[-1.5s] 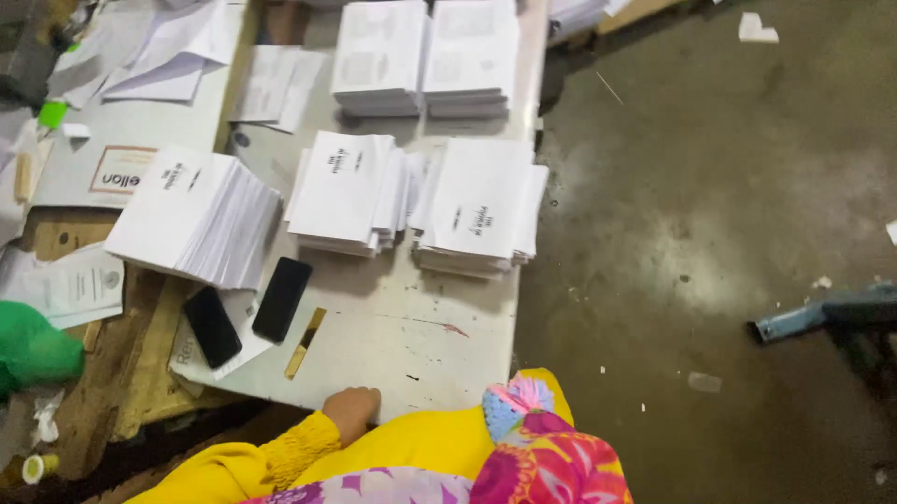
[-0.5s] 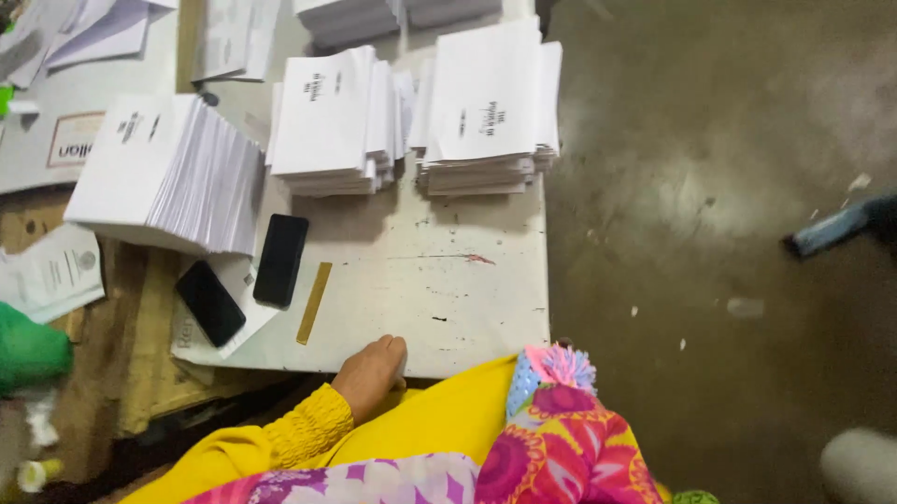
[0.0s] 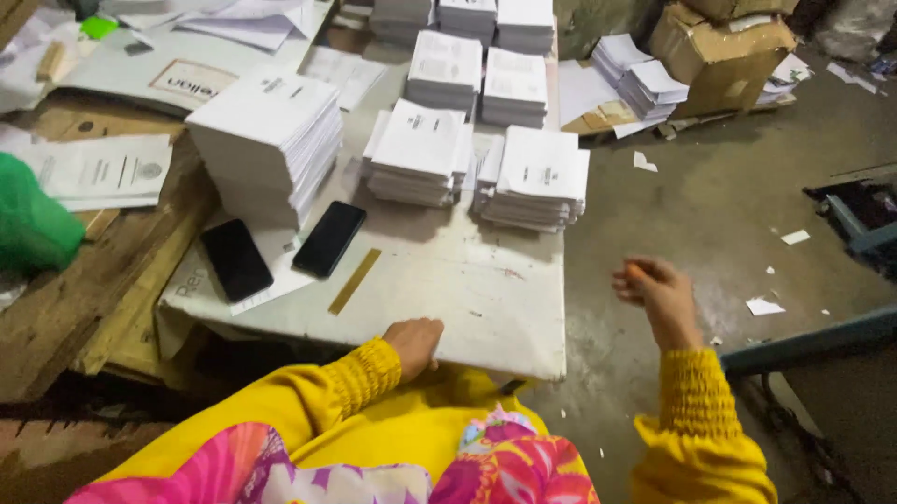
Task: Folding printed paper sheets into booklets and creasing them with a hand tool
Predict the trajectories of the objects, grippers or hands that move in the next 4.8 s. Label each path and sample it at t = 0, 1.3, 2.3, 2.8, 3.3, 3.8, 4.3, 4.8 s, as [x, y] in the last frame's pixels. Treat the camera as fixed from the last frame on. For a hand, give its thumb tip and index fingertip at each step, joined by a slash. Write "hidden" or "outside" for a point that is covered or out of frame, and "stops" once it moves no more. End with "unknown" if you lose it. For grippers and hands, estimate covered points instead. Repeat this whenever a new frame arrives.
folded sheet with title page: [541, 162] [546, 162] [445, 299] [485, 291] [499, 295] [495, 262] [475, 262] [478, 257]
bundle of folded printed sheets: hidden [546, 166] [438, 299] [493, 288] [515, 304] [495, 269] [477, 272] [463, 267]
left hand: [434, 363]/[431, 337] [435, 365]/[433, 344] [425, 314]/[419, 293] [446, 300]/[439, 283] [438, 268]/[434, 268] [427, 244]/[428, 229] [427, 271]/[434, 270] [431, 268]/[438, 267]
right hand: [628, 267]/[627, 261] [542, 191]/[565, 176] [477, 349]/[508, 317] [467, 306]/[488, 273] [483, 303]/[496, 295] [508, 277]/[517, 267] [495, 278]/[505, 267] [495, 269]/[501, 257]

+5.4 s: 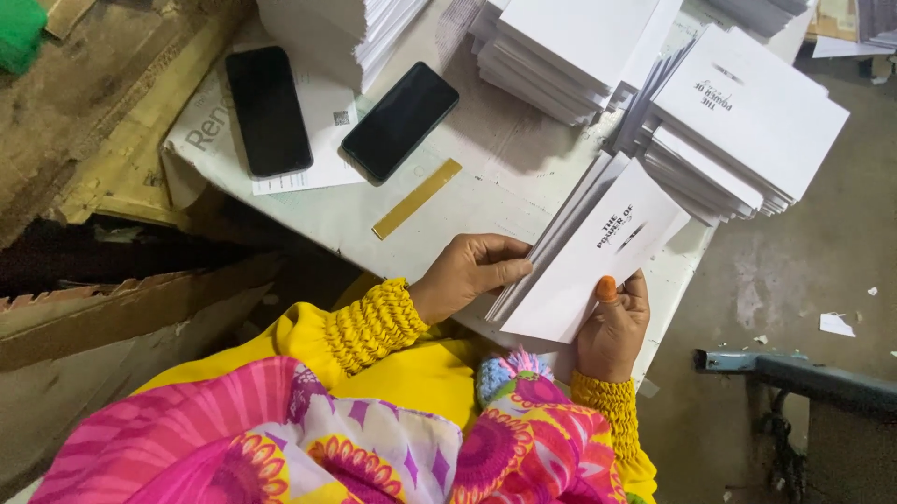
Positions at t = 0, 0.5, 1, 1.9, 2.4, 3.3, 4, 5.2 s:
gold metal ruler: [416, 199] [416, 199] [416, 199] [409, 197] [396, 192] hidden [521, 278] hidden
folded sheet with title page: [596, 252] [589, 251] [548, 249] [620, 265] [774, 331] [597, 278] [600, 285] [600, 285]
folded sheet with umbrella picture: hidden hidden hidden [460, 247] [460, 247] [460, 247] [460, 247] [405, 184]
bundle of folded printed sheets: [561, 235] [555, 228] [490, 240] [456, 250] [456, 250] [456, 250] [456, 250] [403, 188]
left hand: [530, 265]/[537, 252] [519, 262]/[532, 248] [466, 260]/[468, 230] [385, 209]/[386, 200] [364, 233]/[366, 219] [388, 254]/[391, 246] [503, 300]/[503, 258] [375, 211]/[346, 148]
right hand: [612, 273]/[626, 249] [609, 274]/[626, 248] [563, 268]/[578, 249] [651, 301]/[659, 275] [821, 370]/[846, 330] [562, 274]/[593, 240] [588, 374]/[585, 337] [527, 316]/[525, 295]

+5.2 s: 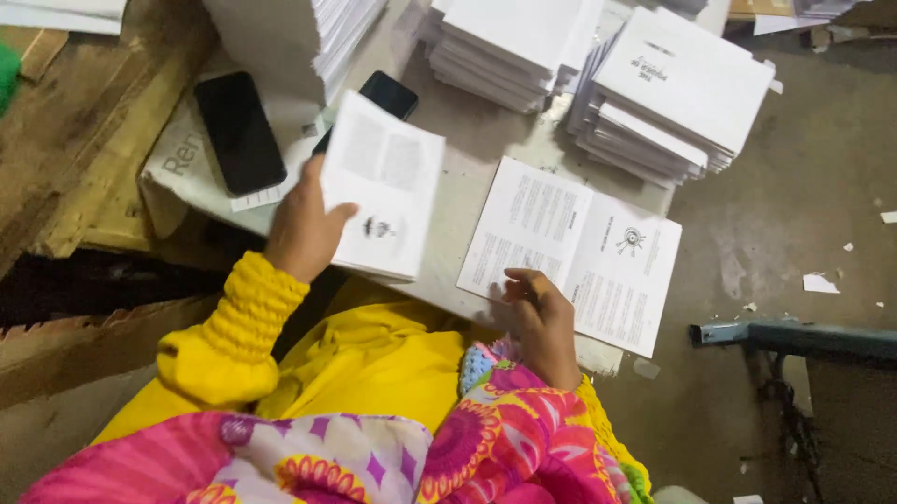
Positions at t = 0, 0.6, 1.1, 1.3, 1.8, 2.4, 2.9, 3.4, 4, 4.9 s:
gold metal ruler: hidden [540, 268] [585, 256] [610, 255] [599, 244] [626, 245] [624, 258] [630, 268] stops
folded sheet with title page: [572, 256] [580, 252] [547, 227] [556, 231] [557, 228] [574, 244] stops
left hand: [355, 211]/[321, 155] [489, 269]/[485, 244] [513, 295]/[533, 270] [510, 279]/[540, 260] [496, 266]/[519, 241] [521, 302]/[540, 260] [522, 304]/[544, 261] [523, 302]/[546, 267] [524, 301]/[547, 267] [520, 289]/[540, 265]
right hand: [510, 294]/[505, 275] [523, 269]/[511, 262] [578, 225]/[565, 225] [566, 245]/[582, 239] [577, 253]/[591, 242] [566, 251]/[596, 246] [570, 268]/[611, 243] [578, 280]/[620, 252] [569, 279]/[606, 249] [576, 287]/[610, 264]

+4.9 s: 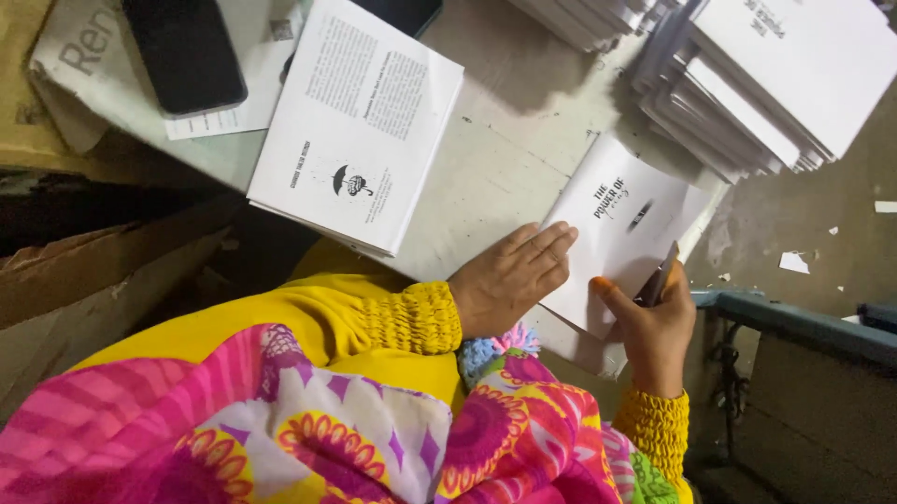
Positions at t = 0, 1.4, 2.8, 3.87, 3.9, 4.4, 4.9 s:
gold metal ruler: [662, 277] [666, 292] [661, 305] [654, 301] [654, 301] [651, 302] [592, 252]
left hand: [537, 286]/[568, 263] [538, 284]/[582, 254] [563, 305]/[579, 255] stops
right hand: [600, 287]/[644, 266] [602, 294]/[664, 261] [592, 307]/[672, 267] [589, 310]/[663, 273] [589, 310]/[663, 273] [582, 311]/[666, 270] [599, 268]/[610, 246]

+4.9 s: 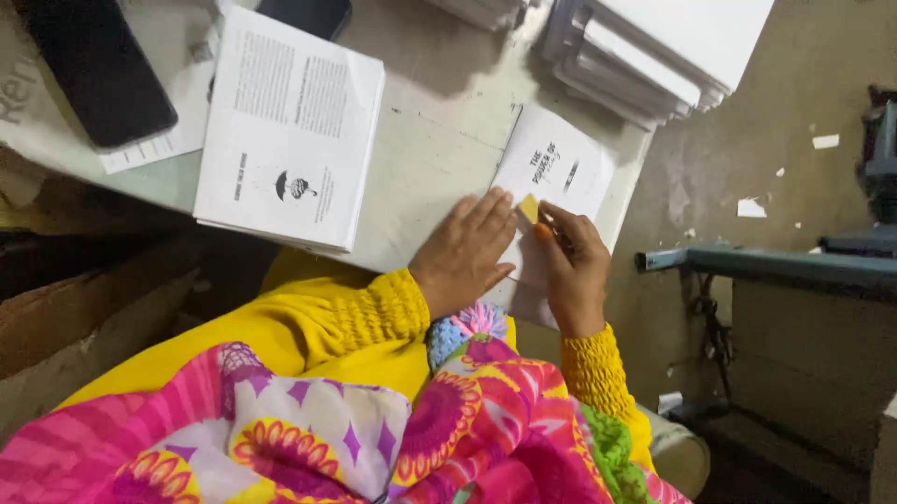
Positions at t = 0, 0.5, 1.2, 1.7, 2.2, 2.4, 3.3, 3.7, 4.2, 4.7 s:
gold metal ruler: [534, 214] [508, 171] [530, 152] [513, 188] [482, 253] [482, 267] [481, 255] [481, 249] [505, 162] [555, 103]
folded sheet with title page: [552, 193] [550, 191] [549, 208] [540, 207] [542, 210] [540, 213] [536, 206] [540, 197] [538, 192] [539, 205]
left hand: [515, 270]/[516, 219] [516, 269]/[509, 233] [507, 266]/[498, 241] [499, 161]/[508, 152] [494, 232]/[521, 138] [488, 240]/[514, 149] [485, 236]/[512, 150] [466, 279]/[469, 272] [467, 291]/[470, 281] [467, 289]/[471, 278]
right hand: [542, 228]/[550, 205] [509, 177]/[518, 168] [531, 158]/[527, 154] [511, 192]/[506, 189] [487, 263]/[485, 253] [478, 279]/[479, 262] [475, 298]/[471, 288] [490, 251]/[485, 247] [517, 166]/[521, 173] [556, 112]/[560, 113]

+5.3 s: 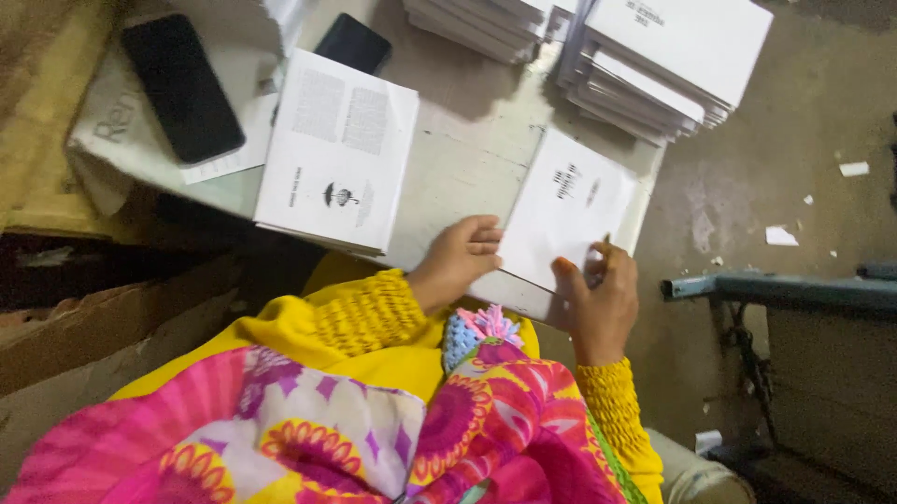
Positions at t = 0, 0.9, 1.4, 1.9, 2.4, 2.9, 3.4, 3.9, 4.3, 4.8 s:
gold metal ruler: [607, 249] [630, 242] [650, 236] [588, 258] [580, 260] [542, 224] [507, 193] [471, 319] [590, 246] [587, 217]
folded sheet with title page: [568, 213] [597, 218] stops
folded sheet with umbrella picture: [338, 151] [345, 154] [397, 137] [507, 214] [508, 215] [500, 190] [491, 189] [490, 189] [537, 196] [541, 216]
left hand: [500, 264]/[495, 222] [288, 218]/[256, 183] [307, 203]/[290, 187] [488, 304]/[495, 253] [471, 266]/[476, 241] [419, 227]/[380, 180] [404, 230]/[407, 178] [404, 232]/[394, 167] [472, 265]/[489, 227] [482, 276]/[512, 247]
right hand: [558, 258]/[597, 253] [562, 269]/[557, 235] [616, 259]/[611, 252] [545, 264]/[549, 252] [544, 260]/[545, 246] [591, 262]/[587, 232] [524, 196]/[496, 169] [477, 307]/[449, 271] [573, 238]/[534, 233] [534, 237]/[562, 225]

